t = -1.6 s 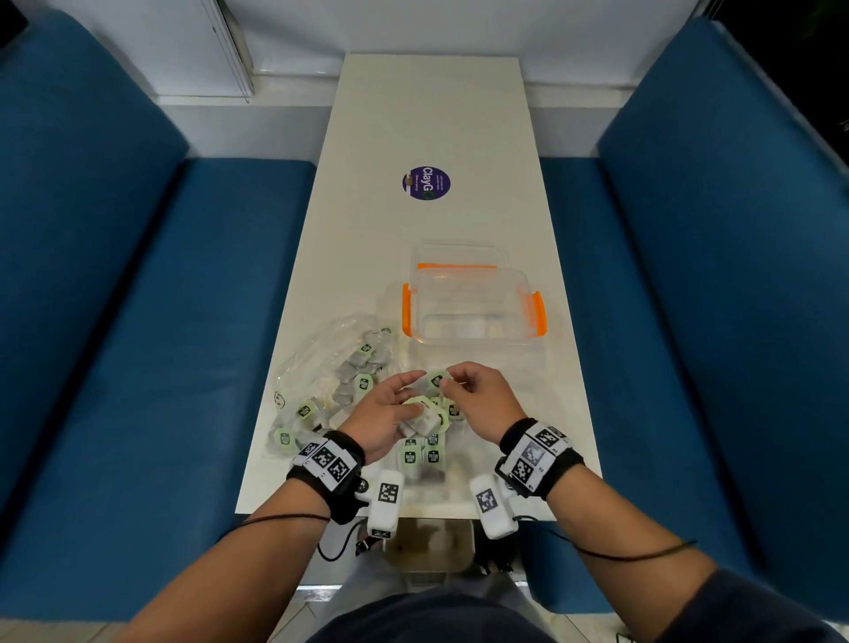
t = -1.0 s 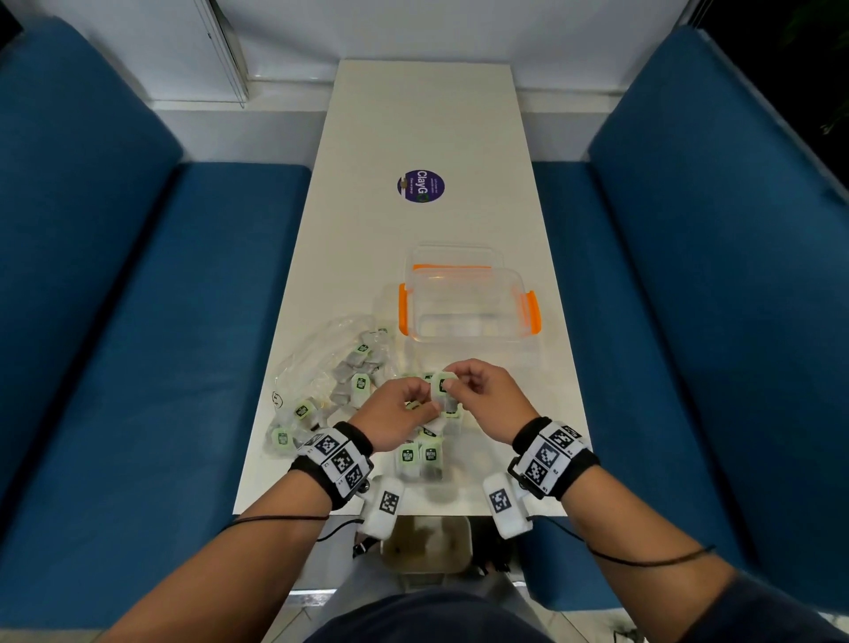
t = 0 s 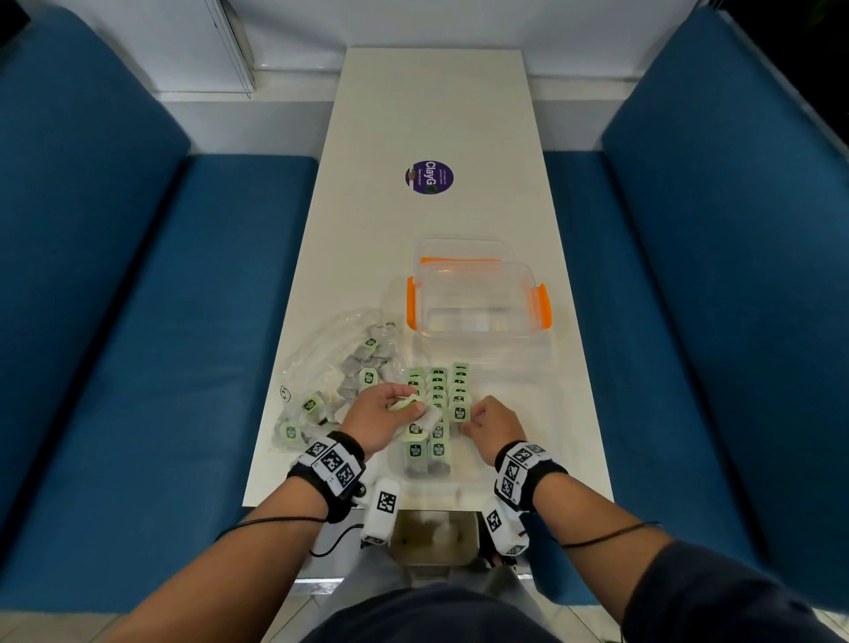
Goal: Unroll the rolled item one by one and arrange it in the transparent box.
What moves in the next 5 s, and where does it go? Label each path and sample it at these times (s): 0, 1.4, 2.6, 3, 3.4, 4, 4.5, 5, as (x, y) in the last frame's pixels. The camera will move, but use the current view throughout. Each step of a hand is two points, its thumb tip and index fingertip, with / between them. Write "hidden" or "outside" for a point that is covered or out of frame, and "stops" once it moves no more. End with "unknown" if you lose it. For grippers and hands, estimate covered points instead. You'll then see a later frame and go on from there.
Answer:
small green-labelled packet: hidden (441, 379) (437, 369) (438, 370) (437, 366) (432, 356) (440, 358) (446, 351)
left hand: (425, 405)/(417, 394) (441, 390)/(435, 400) (444, 384)/(451, 376) (446, 390)/(457, 376) (445, 383)/(457, 374) (443, 377)/(452, 369) (457, 388)/(464, 377) (451, 383)/(456, 376)
right hand: (460, 425)/(473, 422) (460, 386)/(457, 390) (466, 377)/(464, 385) (468, 395)/(465, 397) (462, 385)/(462, 389) (475, 372)/(474, 370) (459, 368)/(457, 371) (464, 376)/(463, 383)

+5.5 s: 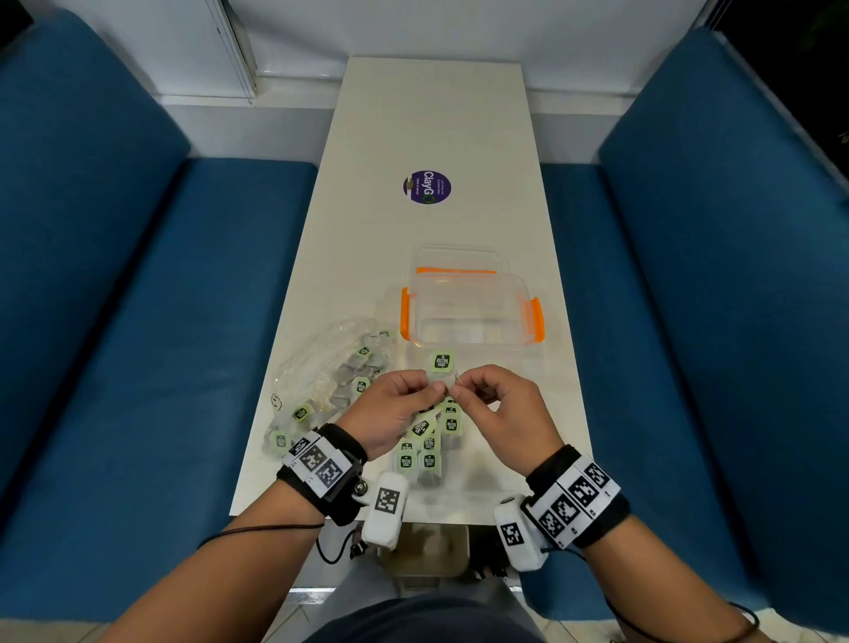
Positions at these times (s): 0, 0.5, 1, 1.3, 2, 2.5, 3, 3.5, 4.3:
left hand: (445, 382)/(447, 392) (446, 378)/(447, 375) (442, 381)/(451, 368) (443, 384)/(453, 370) (448, 389)/(456, 374) (449, 391)/(459, 379) (451, 386)/(456, 378) (438, 366)/(456, 388) (448, 352)/(448, 370)
right hand: (455, 390)/(458, 394) (459, 393)/(449, 386) (464, 382)/(464, 375) (455, 380)/(453, 374) (459, 393)/(457, 400) (456, 395)/(452, 393) (459, 400)/(452, 397) (460, 395)/(455, 394) (454, 376)/(451, 388)

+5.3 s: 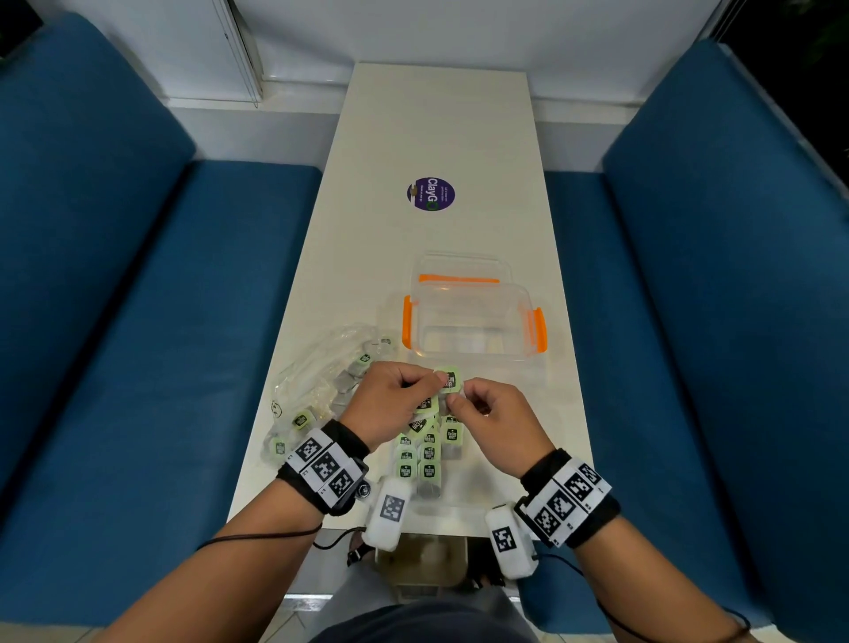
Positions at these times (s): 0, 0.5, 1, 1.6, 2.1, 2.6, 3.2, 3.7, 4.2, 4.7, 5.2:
small green-labelled packet: (450, 381) (454, 388) (466, 384) (456, 444) hidden hidden hidden (457, 442) stops
small green-labelled packet: hidden hidden hidden (409, 437) (430, 428) (449, 402) (449, 391) (444, 390) (445, 388) (460, 380) (460, 389)
left hand: (442, 373)/(448, 390) (447, 381)/(450, 391) (445, 397)/(447, 400) (400, 421)/(423, 413) (428, 438)/(431, 408) (440, 424)/(436, 431) (449, 416)/(448, 412) (448, 416)/(446, 403) (449, 408)/(455, 399) (455, 404)/(461, 398) (457, 410)/(459, 397)
right hand: (451, 394)/(458, 418) (453, 396)/(454, 391) (464, 390)/(474, 409) (452, 455)/(470, 463) (439, 425)/(442, 436) (457, 403)/(456, 396) (454, 415)/(456, 408) (461, 408)/(462, 411) (458, 410)/(456, 411) (479, 383)/(476, 378) (452, 400)/(463, 414)

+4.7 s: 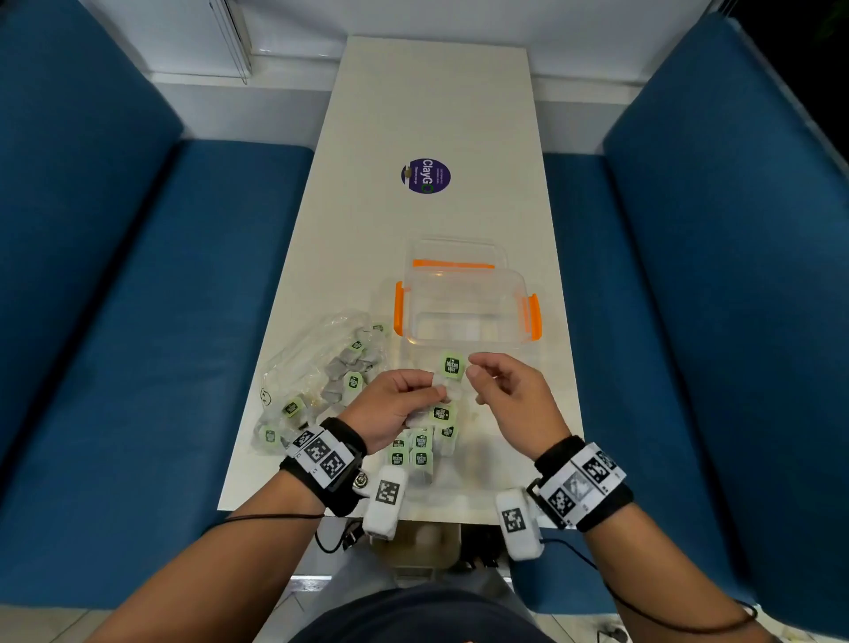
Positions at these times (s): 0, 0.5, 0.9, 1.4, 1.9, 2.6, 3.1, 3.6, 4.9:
small green-labelled packet: (451, 369) (451, 378) (453, 446) (444, 442) stops
small green-labelled packet: (442, 414) (439, 420) (418, 407) (424, 400) (447, 403) (445, 455) stops
small green-labelled packet: hidden hidden hidden hidden (425, 437) (411, 416) (433, 391) (444, 370) (443, 467)
left hand: (446, 392)/(453, 387) (449, 399)/(451, 386) (399, 418)/(408, 389) (410, 413)/(404, 385) (427, 418)/(431, 408) (404, 425)/(406, 397) (420, 405)/(421, 387) (435, 387)/(437, 373) (381, 469)/(380, 441)
right hand: (470, 371)/(467, 366) (444, 389)/(455, 403) (446, 458)/(473, 465) (443, 403)/(448, 414) (435, 410)/(460, 427) (443, 468)/(461, 460) (444, 384)/(441, 390) (442, 370)/(448, 384) (440, 472)/(457, 438)

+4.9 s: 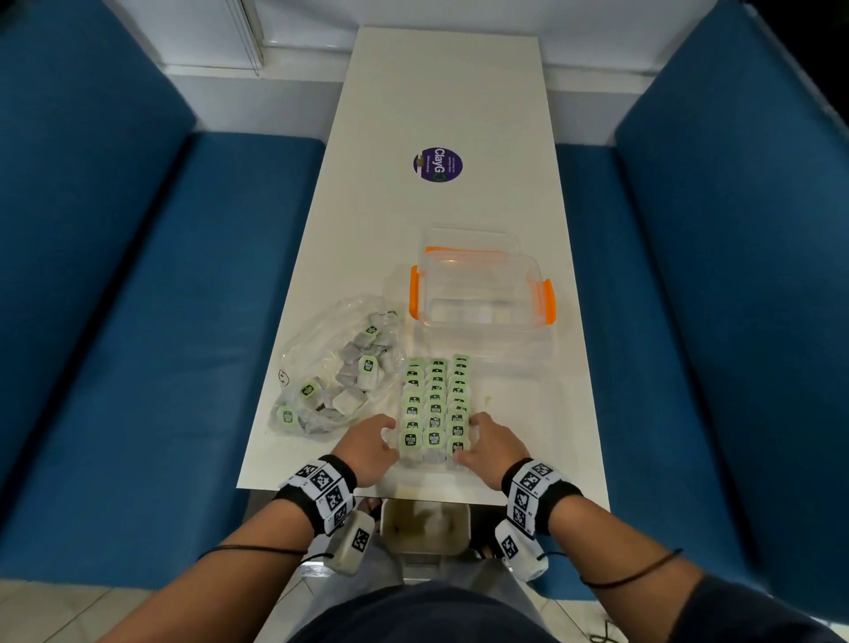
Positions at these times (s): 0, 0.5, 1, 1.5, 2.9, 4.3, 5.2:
handful of green-labelled packets: hidden hidden hidden hidden (262, 360) (322, 337) (318, 335)
left hand: (396, 450)/(394, 423) (356, 410)/(350, 405) (288, 380)/(271, 377) (291, 369)/(278, 369) (269, 355)/(273, 350) (334, 340)/(340, 328) (334, 344)/(333, 337)
right hand: (454, 453)/(471, 421) (414, 388)/(423, 379) (366, 369)/(372, 358) (354, 368)/(348, 360) (331, 372)/(349, 352) (337, 357)/(345, 337) (361, 338)/(364, 342)

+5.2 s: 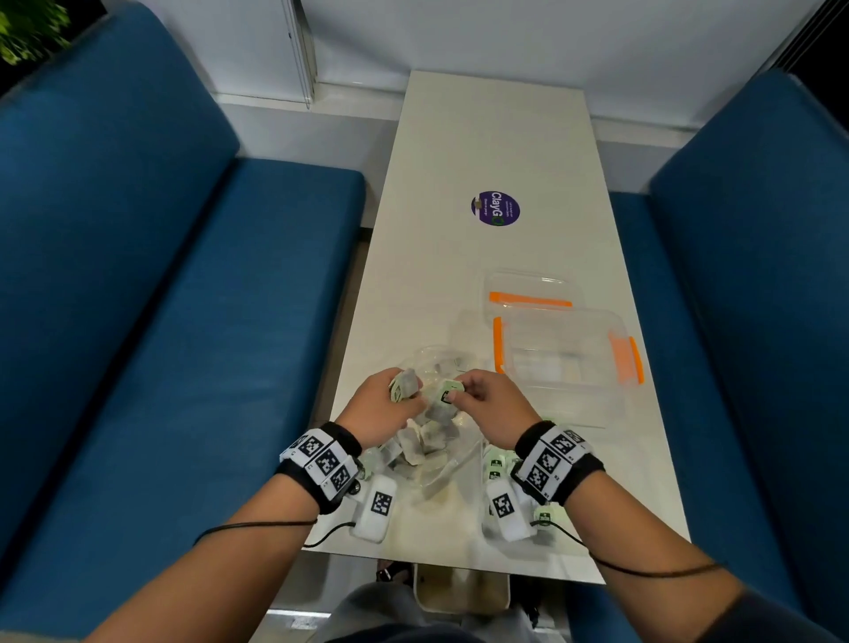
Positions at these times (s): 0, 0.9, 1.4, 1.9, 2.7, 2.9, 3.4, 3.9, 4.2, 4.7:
small green-labelled packet: (450, 394) (573, 413) (604, 442) (568, 436) hidden hidden hidden hidden hidden hidden
handful of green-labelled packets: (406, 388) (529, 416) (538, 428) (523, 440) (554, 418) (554, 418) (559, 420) (572, 418) stops
left hand: (423, 399)/(421, 392) (552, 417)/(549, 410) (555, 420)/(540, 416) (539, 434)/(523, 422) (575, 407)/(564, 405) (572, 412)/(569, 411) (586, 424)/(579, 416) (600, 429)/(598, 416) (606, 429)/(607, 421) (601, 423)/(593, 410)
right hand: (448, 393)/(450, 397) (574, 424)/(582, 439) (608, 445)/(615, 455) (574, 446)/(580, 464) (587, 432)/(587, 420) (590, 428)/(587, 427) (601, 431)/(597, 433) (610, 427)/(616, 429) (616, 429)/(617, 429) (614, 435)/(612, 433)

